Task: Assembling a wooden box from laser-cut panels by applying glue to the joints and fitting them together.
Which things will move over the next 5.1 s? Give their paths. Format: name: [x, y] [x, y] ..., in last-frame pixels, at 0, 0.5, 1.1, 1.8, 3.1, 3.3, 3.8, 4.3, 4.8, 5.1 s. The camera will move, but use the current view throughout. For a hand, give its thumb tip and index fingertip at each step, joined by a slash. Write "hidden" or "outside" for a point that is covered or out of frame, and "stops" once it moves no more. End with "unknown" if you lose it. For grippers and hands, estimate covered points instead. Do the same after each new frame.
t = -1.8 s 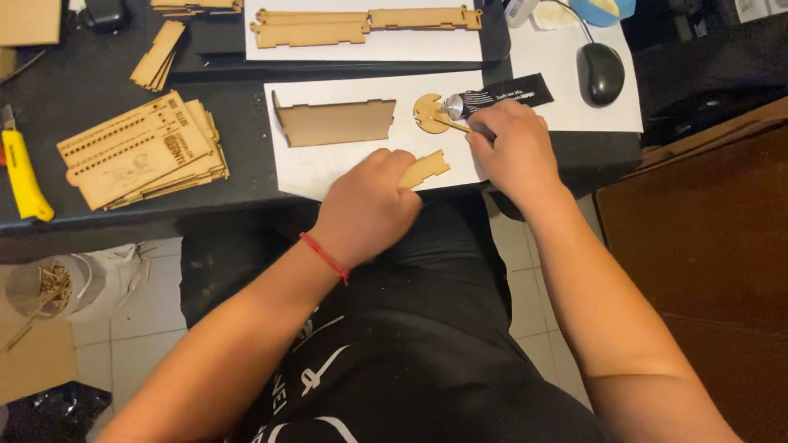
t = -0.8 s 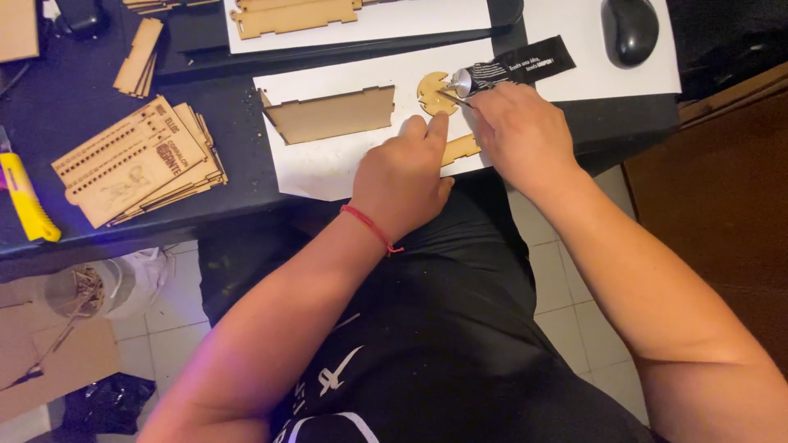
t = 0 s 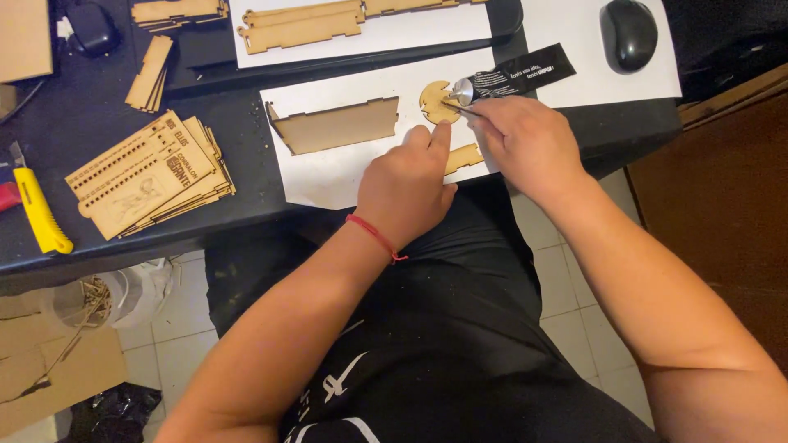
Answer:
long notched wooden panel with a corner loop: [443, 165] [444, 162] [444, 161] [444, 164] [270, 344] [272, 328] [353, 250] [397, 229] [392, 242] [384, 247]
thin wooden glue applicator stick: [472, 114] [470, 114] [460, 112] [472, 98] [507, 32] [512, 32] [543, 174] [505, 200] [493, 195] [494, 191]
left hand: [446, 187]/[443, 126] [448, 183]/[444, 125] [448, 185]/[443, 125] [451, 189]/[447, 120] [287, 350]/[293, 308] [303, 333]/[291, 310] [368, 277]/[377, 248] [408, 260]/[406, 242] [402, 272]/[396, 269] [394, 280]/[376, 293]
right hand: [480, 121]/[474, 109] [481, 122]/[478, 116] [472, 117]/[465, 113] [491, 94]/[473, 105] [531, 41]/[496, 55] [534, 52]/[519, 63] [548, 176]/[547, 158] [521, 207]/[518, 200] [512, 203]/[509, 197] [511, 203]/[511, 198]

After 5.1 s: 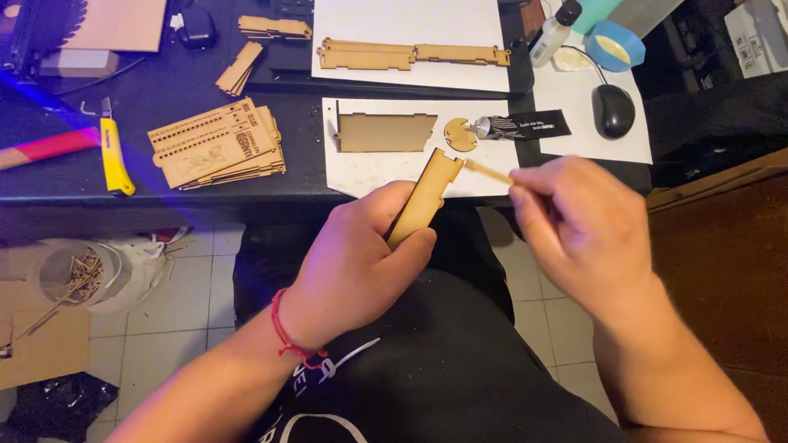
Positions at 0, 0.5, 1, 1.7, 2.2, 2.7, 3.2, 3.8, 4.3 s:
long notched wooden panel with a corner loop: [420, 207] [421, 211] [422, 211] [422, 214] [423, 211] [436, 204] [438, 204] stops
thin wooden glue applicator stick: [505, 180] [509, 184] [500, 200] [523, 180] [518, 195] [485, 216] [483, 223] [466, 241] [479, 229]
left hand: [423, 234]/[408, 242] [427, 237]/[434, 231] [428, 237]/[430, 232] [421, 233]/[423, 236] [430, 219]/[421, 234] [429, 215]/[429, 179] [424, 214]/[432, 187] [429, 211]/[435, 185] [429, 207]/[437, 184]
right hand: [516, 189]/[517, 186] [526, 188]/[526, 186] [514, 204]/[511, 201] [539, 185]/[530, 183] [534, 200]/[522, 194] [501, 216]/[493, 223] [495, 223]/[484, 234] [474, 241]/[473, 250] [487, 232]/[478, 221]

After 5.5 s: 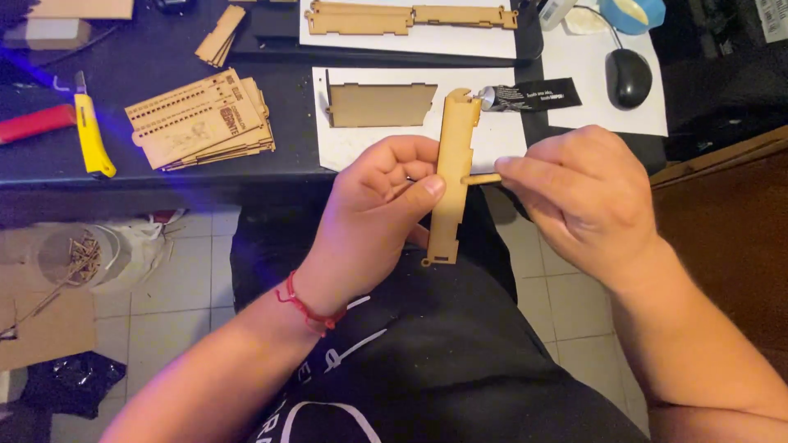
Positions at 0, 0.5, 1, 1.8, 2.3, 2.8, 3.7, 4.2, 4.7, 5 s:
long notched wooden panel with a corner loop: [452, 180] [450, 176] [453, 177] [445, 156] [448, 156] [408, 204] [436, 183] [437, 194] [441, 178] [445, 159]
thin wooden glue applicator stick: [497, 177] [490, 193] [502, 160] [604, 165] [588, 170] [563, 184] [519, 191] [488, 160] [487, 197] [487, 222]
left hand: [439, 181]/[445, 158] [439, 179]/[444, 155] [439, 178]/[444, 155] [430, 208]/[444, 207] [431, 202]/[445, 209] [407, 220]/[424, 223] [427, 179]/[424, 163] [428, 185]/[436, 171] [433, 171]/[437, 154] [433, 155]/[441, 138]
right hand: [507, 175]/[501, 167] [502, 186]/[493, 181] [512, 157]/[509, 150] [604, 169]/[605, 160] [589, 172]/[587, 163] [564, 185]/[563, 176] [521, 196]/[517, 183] [489, 165]/[487, 153] [491, 198]/[485, 190] [490, 220]/[492, 218]

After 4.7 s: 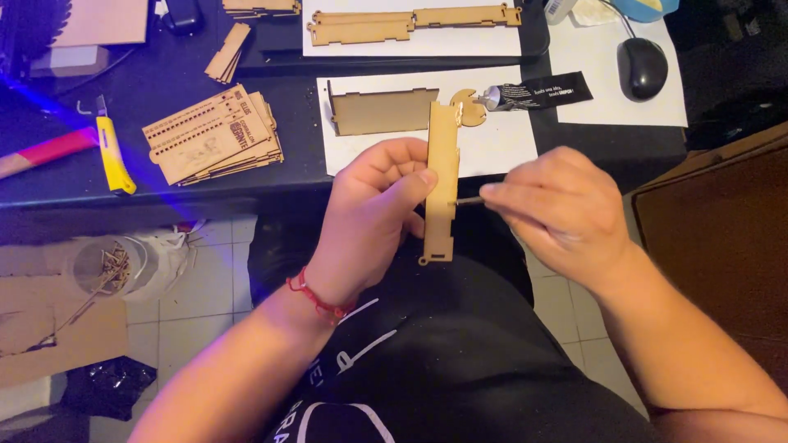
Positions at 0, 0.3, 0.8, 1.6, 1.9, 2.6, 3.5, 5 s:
long notched wooden panel with a corner loop: [441, 182] [444, 163] [406, 184] [476, 161] [475, 158] [466, 155] [466, 145] [481, 170]
thin wooden glue applicator stick: [488, 199] [489, 224] [505, 124] [482, 110] [479, 116] [477, 118] [519, 152] [539, 166]
left hand: [432, 176]/[436, 158] [432, 159]/[439, 142] [401, 181]/[400, 170] [470, 151]/[473, 146] [466, 149]/[468, 142] [457, 150]/[459, 141] [457, 140]/[458, 133] [474, 161]/[476, 155]
right hand: [492, 200]/[485, 192] [491, 223]/[494, 220] [515, 131]/[504, 124] [492, 123]/[488, 113] [496, 126]/[485, 119] [496, 124]/[482, 118] [540, 147]/[526, 153] [551, 180]/[545, 173]

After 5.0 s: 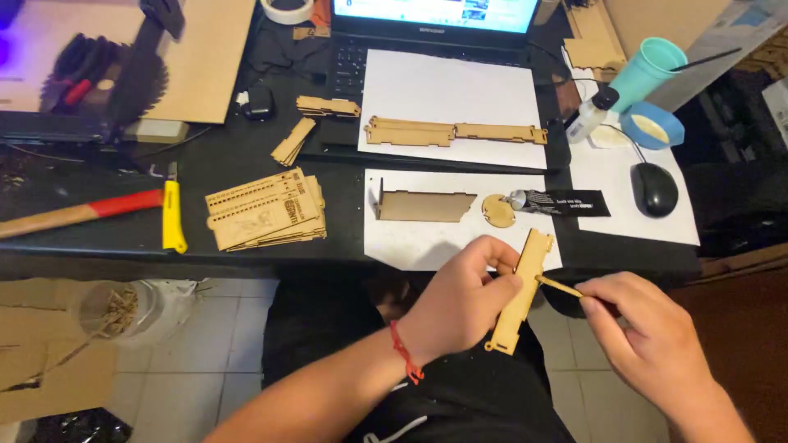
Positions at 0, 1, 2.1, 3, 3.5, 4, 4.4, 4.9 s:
long notched wooden panel with a corner loop: [521, 292] [520, 278] [521, 268] [520, 286] [521, 305] [517, 309] [453, 291] [430, 257]
thin wooden glue applicator stick: [574, 292] [552, 332] [556, 336] [601, 308] [590, 258] [598, 256] [552, 248] [518, 226]
left hand: [515, 283]/[516, 276] [512, 269]/[516, 260] [510, 267]/[517, 256] [510, 281]/[515, 272] [513, 299]/[518, 290] [511, 300]/[513, 294] [445, 283]/[438, 275] [414, 250]/[420, 244]
right hand: [586, 307]/[579, 299] [566, 335]/[562, 330] [572, 334]/[564, 332] [607, 310]/[611, 303] [605, 259]/[611, 256] [603, 259]/[605, 254] [567, 252]/[557, 246] [537, 243]/[525, 230]

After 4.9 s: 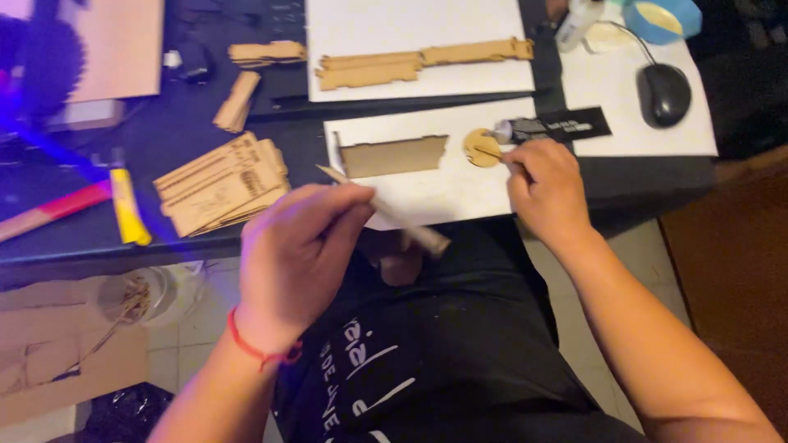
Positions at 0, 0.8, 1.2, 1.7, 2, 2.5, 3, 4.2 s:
long notched wooden panel with a corner loop: [384, 212] [416, 158] [404, 157] outside outside [339, 16] [320, 41] [351, 147]
thin wooden glue applicator stick: [502, 158] [520, 166] [512, 165] stops
partly assembled wooden box: [392, 155] [392, 155] [392, 155] [392, 155] [392, 155] [392, 155] [387, 157] [416, 181]
left hand: [364, 206]/[370, 198] [381, 146]/[394, 156] [369, 149]/[380, 171] outside outside [302, 2]/outside [281, 32]/[292, 36] [325, 139]/[334, 157]
right hand: [523, 173]/[508, 161] [562, 160]/[547, 157] [558, 159]/[551, 149] [561, 163]/[553, 144] [555, 205]/[545, 190] [507, 237]/[495, 222] [381, 187]/[376, 135] [414, 226]/[408, 214]

